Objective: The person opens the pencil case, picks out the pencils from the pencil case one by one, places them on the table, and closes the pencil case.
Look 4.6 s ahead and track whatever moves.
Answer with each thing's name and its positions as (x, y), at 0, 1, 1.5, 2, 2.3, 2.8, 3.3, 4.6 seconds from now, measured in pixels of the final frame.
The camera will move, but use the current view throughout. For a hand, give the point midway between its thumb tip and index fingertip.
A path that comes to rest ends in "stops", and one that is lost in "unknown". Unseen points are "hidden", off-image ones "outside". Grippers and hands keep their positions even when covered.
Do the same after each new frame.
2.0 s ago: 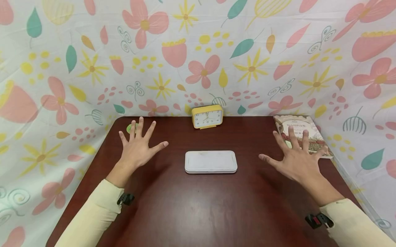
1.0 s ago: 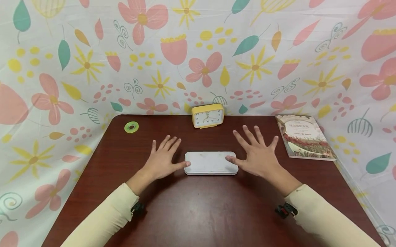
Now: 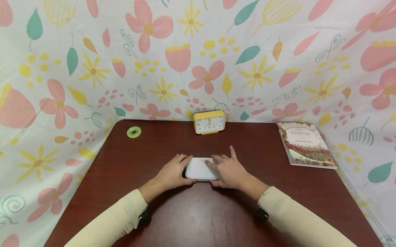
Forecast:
right hand: (214, 173) (214, 173) (215, 172) (215, 162) (218, 152) (231, 149) (228, 162) (227, 166)

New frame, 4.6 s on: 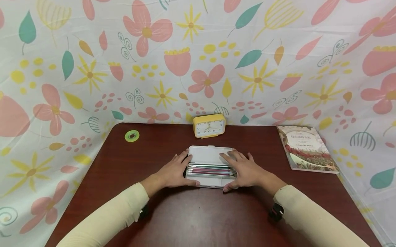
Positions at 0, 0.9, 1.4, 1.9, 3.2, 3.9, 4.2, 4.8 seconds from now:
right hand: (227, 171) (211, 169) (212, 169) (212, 170) (256, 162) (263, 165) (263, 166) (246, 163)

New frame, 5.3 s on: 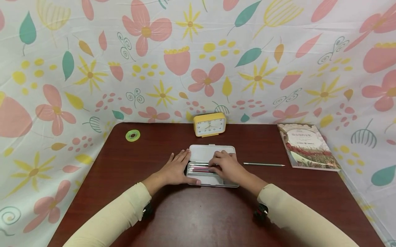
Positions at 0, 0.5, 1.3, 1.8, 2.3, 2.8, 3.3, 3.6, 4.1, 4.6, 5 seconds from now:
red pencil: hidden hidden hidden (213, 168) (221, 164) (247, 162) (266, 164) stops
right hand: (216, 169) (210, 169) (208, 170) (209, 170) (219, 165) (243, 162) (264, 165) (265, 166) (265, 166) (265, 166) (254, 164)

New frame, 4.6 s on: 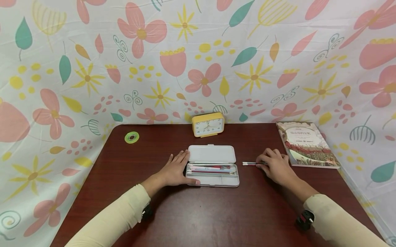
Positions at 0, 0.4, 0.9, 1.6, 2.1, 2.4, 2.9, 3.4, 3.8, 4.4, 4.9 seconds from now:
green pencil: hidden hidden hidden hidden hidden hidden hidden (210, 166) (210, 164) (230, 162) (257, 162)
right hand: (264, 165) (253, 163) (237, 165) (235, 165) (227, 164) (212, 166) (211, 167) (209, 168) (208, 167) (227, 164) (253, 163)

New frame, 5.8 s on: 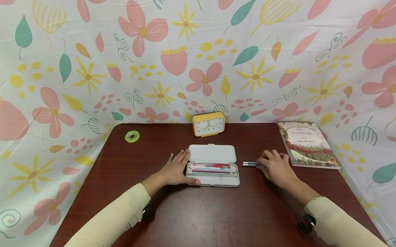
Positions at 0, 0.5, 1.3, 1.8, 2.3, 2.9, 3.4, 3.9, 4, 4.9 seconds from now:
red pencil: hidden hidden hidden hidden hidden hidden hidden (211, 169) (211, 168) (225, 164)
right hand: (263, 166) (263, 167) (262, 167) (241, 165) (220, 172) (211, 172) (210, 172) (206, 173) (206, 172) (223, 165)

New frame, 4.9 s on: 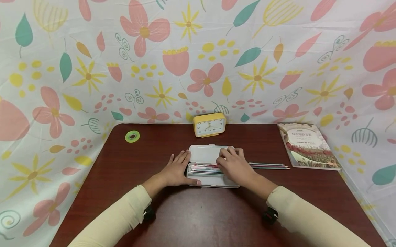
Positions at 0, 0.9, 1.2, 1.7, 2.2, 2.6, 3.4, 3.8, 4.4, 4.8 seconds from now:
red pencil: (226, 165) (266, 168) stops
right hand: (224, 166) (261, 166) (263, 169) (261, 169) (262, 170) (253, 168) (229, 172) (225, 172) (215, 172) (210, 172)

